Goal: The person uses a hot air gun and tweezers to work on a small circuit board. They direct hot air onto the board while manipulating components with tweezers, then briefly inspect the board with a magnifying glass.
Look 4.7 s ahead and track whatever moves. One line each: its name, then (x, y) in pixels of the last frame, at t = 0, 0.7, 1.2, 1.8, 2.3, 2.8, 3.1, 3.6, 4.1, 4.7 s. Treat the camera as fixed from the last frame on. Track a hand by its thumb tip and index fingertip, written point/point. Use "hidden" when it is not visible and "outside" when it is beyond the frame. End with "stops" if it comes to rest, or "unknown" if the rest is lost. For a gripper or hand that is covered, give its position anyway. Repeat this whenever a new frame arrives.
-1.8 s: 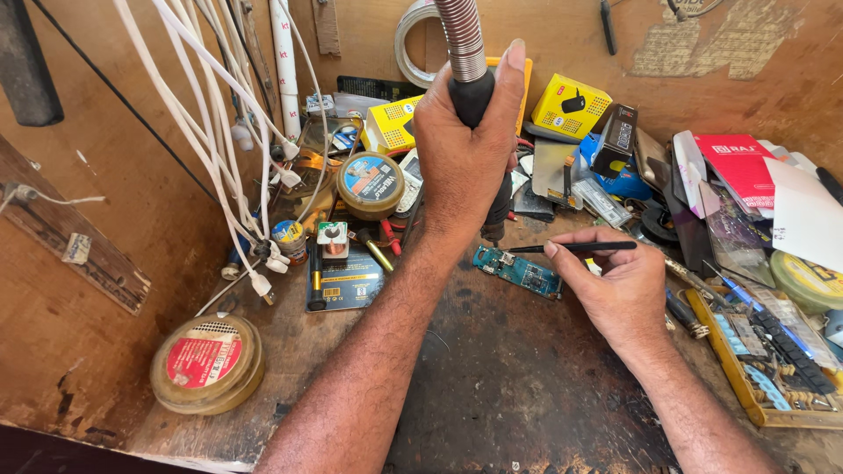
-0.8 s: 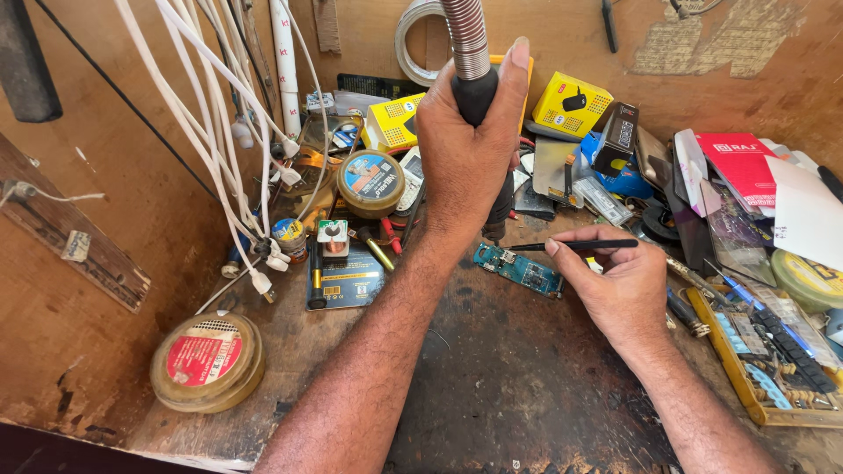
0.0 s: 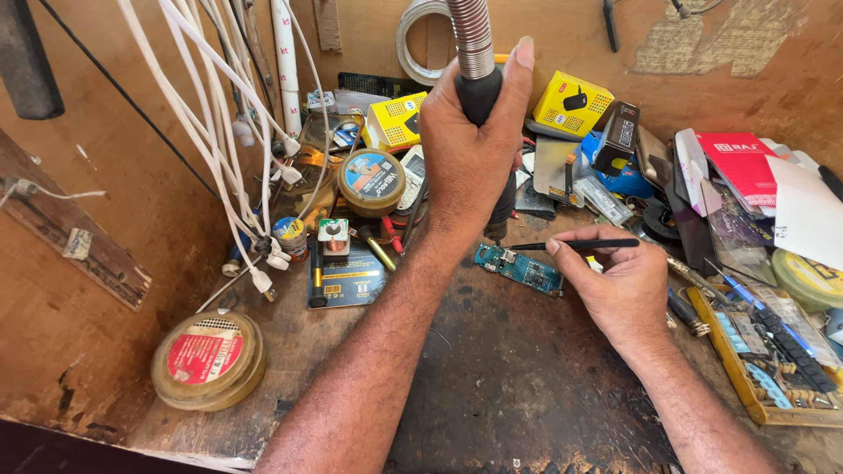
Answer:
black hot air gun with hose: (478, 101) (478, 104) (480, 105) (481, 104) (482, 104) (485, 106) (477, 103) (484, 94) (486, 99) (457, 87)
black tweezers: (574, 244) (575, 242) (572, 244) (574, 244) (578, 241) (580, 240) (581, 237) (581, 236) (579, 237) (604, 221)
left hand: (525, 59)/(518, 93) (527, 61)/(521, 92) (529, 59)/(521, 95) (532, 61)/(521, 96) (531, 61)/(523, 94) (536, 60)/(531, 93) (526, 50)/(519, 91) (535, 49)/(523, 82) (536, 54)/(527, 87) (506, 33)/(496, 80)
right hand: (553, 248)/(557, 243) (554, 245)/(558, 241) (551, 249)/(555, 243) (552, 248)/(558, 244) (558, 243)/(562, 239) (560, 240)/(564, 234) (563, 237)/(565, 231) (562, 236)/(564, 231) (560, 239)/(563, 233) (591, 213)/(587, 215)

